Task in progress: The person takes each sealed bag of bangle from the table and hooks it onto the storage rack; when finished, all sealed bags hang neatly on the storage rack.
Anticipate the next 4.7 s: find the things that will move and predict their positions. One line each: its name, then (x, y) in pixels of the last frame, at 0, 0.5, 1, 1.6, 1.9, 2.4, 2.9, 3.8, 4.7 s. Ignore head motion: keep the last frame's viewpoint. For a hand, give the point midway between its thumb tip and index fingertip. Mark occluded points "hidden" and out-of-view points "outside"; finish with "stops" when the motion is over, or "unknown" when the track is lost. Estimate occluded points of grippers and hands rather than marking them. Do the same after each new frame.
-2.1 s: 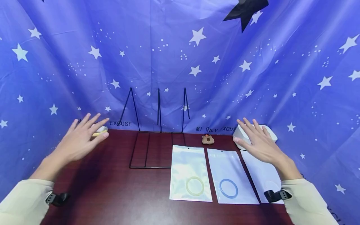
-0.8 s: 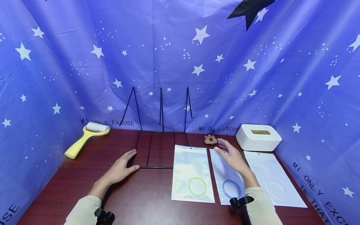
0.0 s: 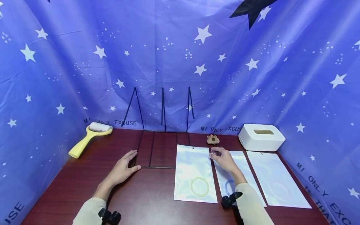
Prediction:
sealed bag with yellow bangle: (195, 173) (195, 173) (195, 172) (196, 169) (197, 169) (197, 168) (190, 165) (167, 161) (132, 153)
left hand: (140, 159) (140, 160) (140, 159) (140, 160) (140, 159) (140, 160) (138, 161) (148, 177) (116, 174)
right hand: (213, 152) (211, 154) (211, 155) (214, 152) (216, 149) (221, 148) (217, 147) (195, 143) (159, 136)

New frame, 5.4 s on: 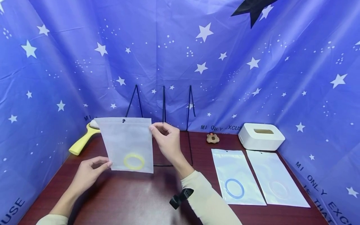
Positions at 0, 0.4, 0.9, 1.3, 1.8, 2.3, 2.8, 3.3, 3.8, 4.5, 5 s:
sealed bag with yellow bangle: (128, 145) (130, 138) (132, 129) (134, 122) (136, 115) (137, 110) stops
left hand: (112, 164) (115, 157) (118, 145) (120, 137) (122, 130) (123, 125) (118, 126) (127, 141) (138, 155) (139, 158) (139, 159)
right hand: (152, 127) (153, 121) (154, 112) (155, 105) (156, 98) (156, 95) (160, 99) (182, 116) (211, 135) (240, 146) (250, 150)

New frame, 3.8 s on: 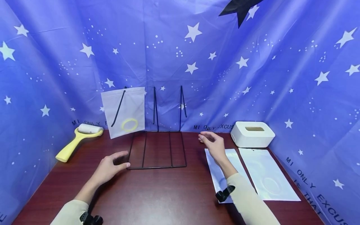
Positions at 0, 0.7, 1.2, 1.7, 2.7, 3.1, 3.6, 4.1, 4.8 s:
sealed bag with blue bangle: (227, 174) (227, 174) (227, 174) (227, 174) (228, 173) (227, 173) (227, 171) (226, 169) (224, 167)
right hand: (203, 135) (232, 145) (242, 148) (238, 153) (237, 155) (238, 155) (241, 153) (244, 150) (243, 146)

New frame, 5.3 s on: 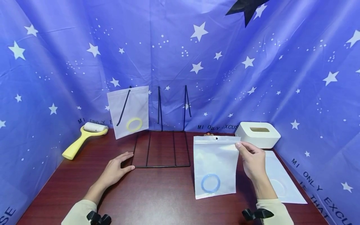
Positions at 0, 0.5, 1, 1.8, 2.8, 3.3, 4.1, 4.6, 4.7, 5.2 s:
sealed bag with blue bangle: (216, 166) (200, 159) (187, 156) (171, 152) (158, 147) (157, 141) (158, 123) (159, 116) (159, 115) (159, 112)
left hand: (135, 161) (135, 160) (140, 162) (154, 174) (139, 166) (139, 160) (142, 142) (143, 134) (143, 133) (143, 129)
right hand: (240, 144) (226, 142) (213, 137) (199, 133) (183, 127) (182, 121) (180, 104) (179, 98) (179, 97) (179, 95)

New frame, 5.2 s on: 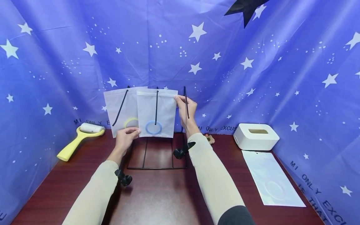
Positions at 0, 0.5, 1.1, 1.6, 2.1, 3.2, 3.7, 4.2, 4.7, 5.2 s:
sealed bag with pale pink bangle: (270, 178) (270, 178) (270, 178) (270, 178) (270, 178) (268, 178) (263, 182) (261, 182) (262, 184) (253, 179)
left hand: (141, 130) (136, 133) (133, 155) (133, 160) stops
right hand: (177, 95) (182, 102) (203, 120) (225, 134) (247, 143) (276, 159) (273, 159) (270, 160) (273, 160) (266, 155)

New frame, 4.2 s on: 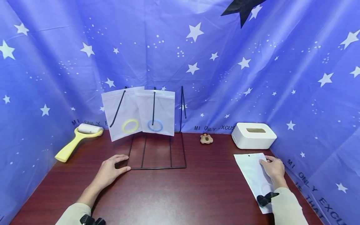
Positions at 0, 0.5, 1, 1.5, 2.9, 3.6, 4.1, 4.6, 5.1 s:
sealed bag with pale pink bangle: (259, 181) (260, 183) (250, 177) (233, 170) (200, 147) (192, 147) (184, 144) (182, 139) (182, 129)
left hand: (130, 163) (130, 163) (130, 163) (131, 163) (145, 161) (174, 171) (165, 170) (163, 164) (164, 153)
right hand: (268, 159) (271, 159) (263, 153) (254, 145) (227, 128) (222, 127) (214, 125) (210, 119) (206, 109)

